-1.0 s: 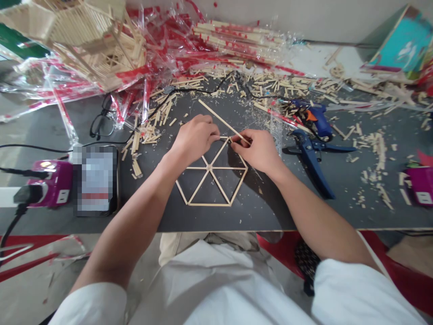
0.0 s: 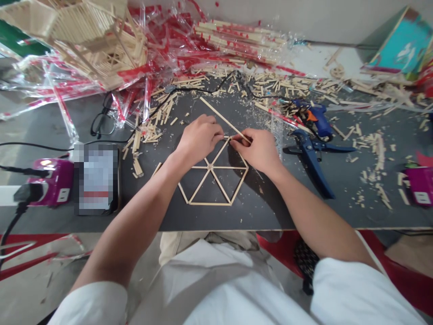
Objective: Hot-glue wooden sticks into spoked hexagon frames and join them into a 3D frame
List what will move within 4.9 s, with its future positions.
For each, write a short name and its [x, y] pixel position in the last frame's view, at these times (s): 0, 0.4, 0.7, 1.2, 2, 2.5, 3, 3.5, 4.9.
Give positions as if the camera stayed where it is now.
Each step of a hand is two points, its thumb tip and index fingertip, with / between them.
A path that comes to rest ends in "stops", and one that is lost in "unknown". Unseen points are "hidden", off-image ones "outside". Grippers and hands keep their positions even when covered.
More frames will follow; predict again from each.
thin wooden stick: [225, 120] [223, 119] [222, 119] [223, 122] [245, 103] [237, 113] [231, 120] [226, 132] [223, 136]
left hand: [219, 134]/[220, 138] [219, 134]/[220, 139] [218, 134]/[220, 140] [218, 134]/[221, 139] [202, 108]/[203, 111] [185, 119]/[192, 115] [188, 122]/[194, 108] [189, 122]/[196, 122] [190, 131]/[195, 135]
right hand: [230, 142]/[232, 144] [230, 140]/[235, 145] [231, 140]/[236, 145] [232, 138]/[242, 149] [246, 128]/[250, 124] [244, 127]/[246, 126] [244, 126]/[241, 127] [243, 131]/[237, 133] [238, 134]/[233, 137]

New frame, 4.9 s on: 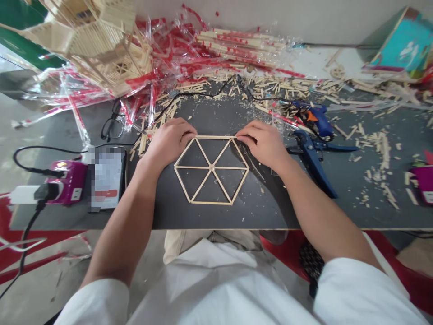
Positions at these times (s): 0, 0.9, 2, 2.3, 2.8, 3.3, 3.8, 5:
left hand: [192, 133]/[198, 137] [192, 133]/[196, 137] [191, 133]/[195, 137] [192, 132]/[195, 137] [192, 131]/[195, 137] [192, 132]/[195, 137] [192, 131]/[195, 137] [215, 139]/[221, 139]

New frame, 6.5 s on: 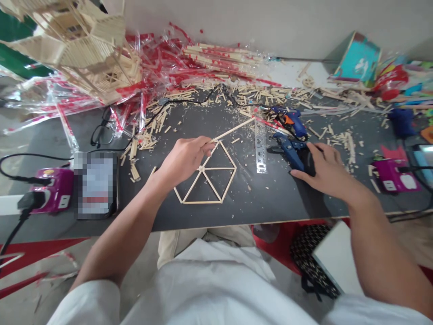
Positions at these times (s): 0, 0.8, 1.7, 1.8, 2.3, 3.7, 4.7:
thin wooden stick: [224, 135] [222, 134] [226, 140] [225, 140] [225, 140] [188, 125] [217, 130]
blue cutting pliers: [299, 156] [241, 165] [229, 159] [229, 159] [228, 159] [322, 164] [325, 167]
left hand: [207, 145]/[213, 149] [211, 145]/[214, 157] [213, 150]/[212, 161] [213, 150]/[212, 161] [212, 150]/[211, 162] [186, 126]/[192, 124] [177, 114]/[175, 110]
right hand: [293, 167]/[309, 144] [246, 177]/[240, 170] [234, 174]/[228, 165] [233, 175]/[228, 165] [228, 169]/[236, 180] [313, 173]/[334, 169] [223, 135]/[222, 136]

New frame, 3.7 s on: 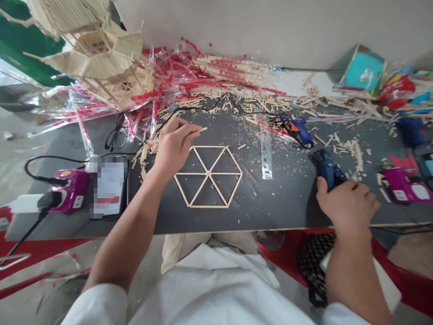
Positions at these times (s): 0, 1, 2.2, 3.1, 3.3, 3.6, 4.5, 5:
thin wooden stick: [198, 132] [225, 137] [193, 123] [155, 109] stops
blue hot glue gun: [298, 128] [298, 128] [299, 126] [314, 106] [267, 113] [228, 127] [224, 130] [232, 130]
left hand: [196, 132]/[201, 131] [188, 121]/[185, 117] [181, 132]/[186, 132] [168, 115]/[164, 121] [166, 114]/[160, 119] stops
right hand: [320, 180]/[341, 177] [230, 141]/[229, 143] [289, 129]/[299, 128] [291, 114]/[303, 110] [253, 127]/[262, 121] [232, 141]/[231, 128] [230, 143]/[226, 131] [238, 143]/[234, 131]

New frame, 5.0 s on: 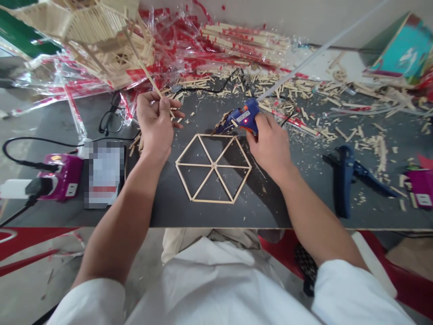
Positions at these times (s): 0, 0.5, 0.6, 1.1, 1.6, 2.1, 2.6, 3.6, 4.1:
thin wooden stick: [154, 85] [155, 85] [155, 85] [158, 87] [183, 87] [213, 129] [218, 136] [214, 135] [214, 135]
blue hot glue gun: [244, 116] [253, 115] [256, 114] [265, 114] [281, 109] [288, 114] [302, 122] stops
left hand: [167, 93]/[158, 99] [169, 95]/[158, 100] [170, 95]/[159, 100] [172, 94]/[161, 101] [184, 103]/[177, 104] [205, 129]/[209, 130] [214, 133]/[215, 136] [200, 129]/[201, 130] [200, 129]/[201, 131]
right hand: [249, 132]/[245, 118] [257, 130]/[255, 119] [259, 129]/[257, 118] [266, 127]/[266, 118] [273, 122]/[280, 116] [271, 116]/[276, 113] [231, 133]/[228, 136] [228, 133]/[225, 135] [228, 133]/[225, 134]

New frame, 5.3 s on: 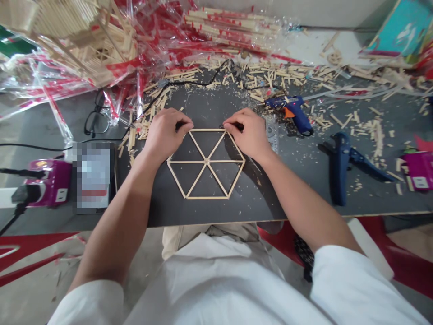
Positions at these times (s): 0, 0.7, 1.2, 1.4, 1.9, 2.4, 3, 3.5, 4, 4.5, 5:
left hand: [191, 125]/[191, 128] [189, 125]/[190, 125] [191, 125]/[192, 127] [191, 125]/[192, 128] [187, 124]/[190, 124] [187, 136]/[183, 138] [189, 135]/[182, 137] [188, 135]/[190, 131] stops
right hand: [223, 123]/[221, 125] [221, 124]/[220, 127] [222, 125]/[220, 127] [222, 125]/[220, 127] [225, 124]/[221, 124] [229, 137]/[232, 137] [228, 134]/[232, 138] [227, 134]/[223, 131] [226, 134]/[223, 132] [227, 134]/[224, 132] [229, 129]/[224, 130]

